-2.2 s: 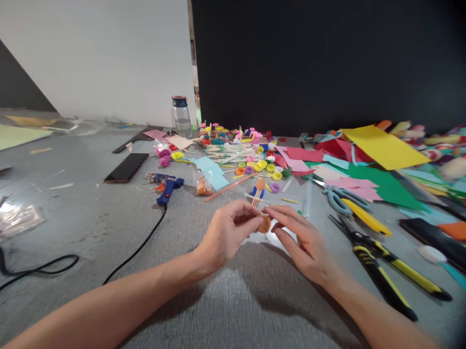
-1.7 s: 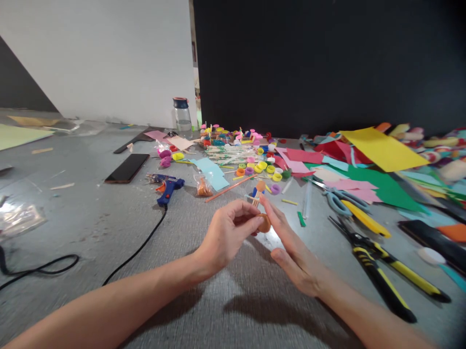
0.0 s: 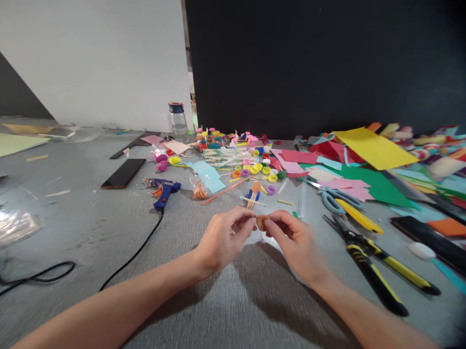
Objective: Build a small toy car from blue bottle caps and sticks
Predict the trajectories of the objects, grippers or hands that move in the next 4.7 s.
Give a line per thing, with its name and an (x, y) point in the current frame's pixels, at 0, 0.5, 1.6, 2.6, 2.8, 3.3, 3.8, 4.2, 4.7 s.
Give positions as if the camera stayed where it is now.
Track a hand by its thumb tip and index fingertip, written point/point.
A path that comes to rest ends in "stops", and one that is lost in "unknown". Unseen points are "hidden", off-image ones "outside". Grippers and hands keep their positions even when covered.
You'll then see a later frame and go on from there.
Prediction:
toy car of blue caps and sticks: (251, 203) (251, 203) (251, 203) (251, 203) (251, 203) (253, 209) (260, 224) (256, 227) (253, 227)
orange bottle cap: (261, 223) (261, 224) (256, 225) (259, 224) (262, 222) (262, 228) (267, 227) (267, 227) (272, 227)
left hand: (256, 221)/(260, 222) (257, 226)/(256, 230) (255, 221)/(258, 222) (246, 212)/(250, 211) (231, 208)/(240, 197) (253, 213)/(255, 216) (258, 232)/(264, 224) (258, 240)/(256, 227) (260, 236)/(263, 223)
right hand: (265, 221)/(261, 228) (262, 223)/(258, 228) (260, 222)/(259, 224) (261, 222)/(261, 226) (263, 219)/(264, 225) (260, 226)/(262, 227) (265, 225)/(268, 227) (265, 223)/(265, 224) (272, 226)/(270, 223)

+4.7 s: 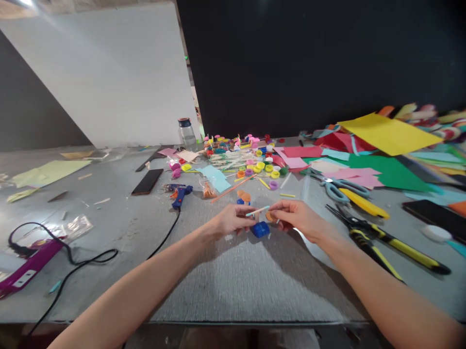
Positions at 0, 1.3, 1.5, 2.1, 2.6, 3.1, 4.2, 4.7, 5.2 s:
right hand: (270, 214)/(270, 213) (264, 212)/(266, 215) (264, 211)/(265, 214) (262, 220)/(263, 215) (262, 216)/(265, 214) (261, 217)/(264, 214) (264, 212)/(266, 222) (265, 213)/(259, 215) (268, 209)/(264, 210)

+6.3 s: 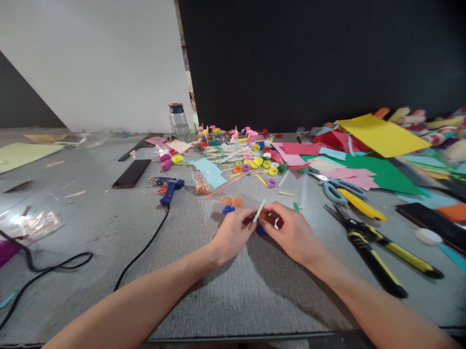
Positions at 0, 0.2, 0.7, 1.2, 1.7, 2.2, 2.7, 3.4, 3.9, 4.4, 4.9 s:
left hand: (256, 223)/(267, 221) (258, 223)/(268, 220) (258, 222)/(268, 221) (255, 220)/(264, 221) (253, 220)/(258, 227) (254, 219)/(255, 229) (251, 223)/(259, 224) (253, 222)/(258, 223) (255, 223)/(260, 223) (261, 223)/(265, 221) (259, 219)/(265, 221)
right hand: (263, 220)/(261, 218) (263, 220)/(262, 215) (263, 219)/(262, 218) (276, 208)/(273, 215) (264, 216)/(262, 226) (261, 215)/(258, 223) stops

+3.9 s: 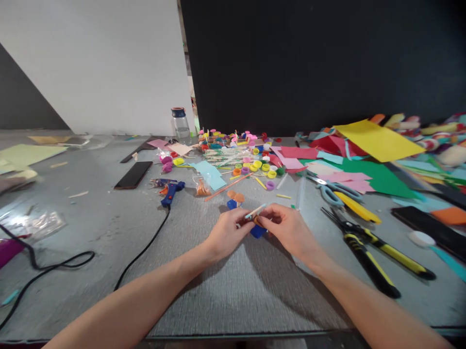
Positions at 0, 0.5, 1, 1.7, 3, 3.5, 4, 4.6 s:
right hand: (258, 217)/(257, 221) (258, 217)/(258, 220) (259, 215)/(259, 222) (262, 216)/(259, 225) (265, 212)/(265, 226) (267, 211)/(263, 219) (262, 216)/(259, 221) (259, 216)/(258, 222)

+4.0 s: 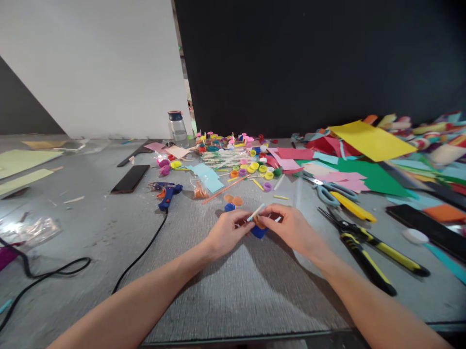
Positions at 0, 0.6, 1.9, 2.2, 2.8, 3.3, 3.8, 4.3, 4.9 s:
left hand: (256, 223)/(262, 222) (258, 226)/(262, 223) (257, 225)/(261, 223) (256, 224)/(260, 223) (256, 223)/(259, 227) (257, 223)/(253, 230) stops
right hand: (260, 217)/(257, 223) (257, 218)/(256, 224) (265, 230)/(262, 226) (264, 232)/(259, 228) (268, 220)/(262, 222) (257, 220)/(257, 222) (258, 218)/(259, 223) (259, 218)/(260, 225) (264, 214)/(263, 225)

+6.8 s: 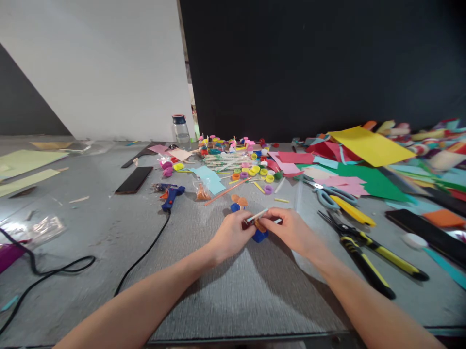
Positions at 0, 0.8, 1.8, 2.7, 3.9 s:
orange bottle cap: (260, 225) (260, 226) (251, 231) (248, 231) (251, 215)
left hand: (255, 226)/(255, 232) (251, 227)/(259, 230) (250, 228)/(248, 233) (250, 222)/(248, 235) (245, 213)/(251, 212)
right hand: (261, 219)/(261, 229) (269, 210)/(271, 222) (258, 219)/(258, 224) (265, 219)/(268, 232) (251, 206)/(250, 210)

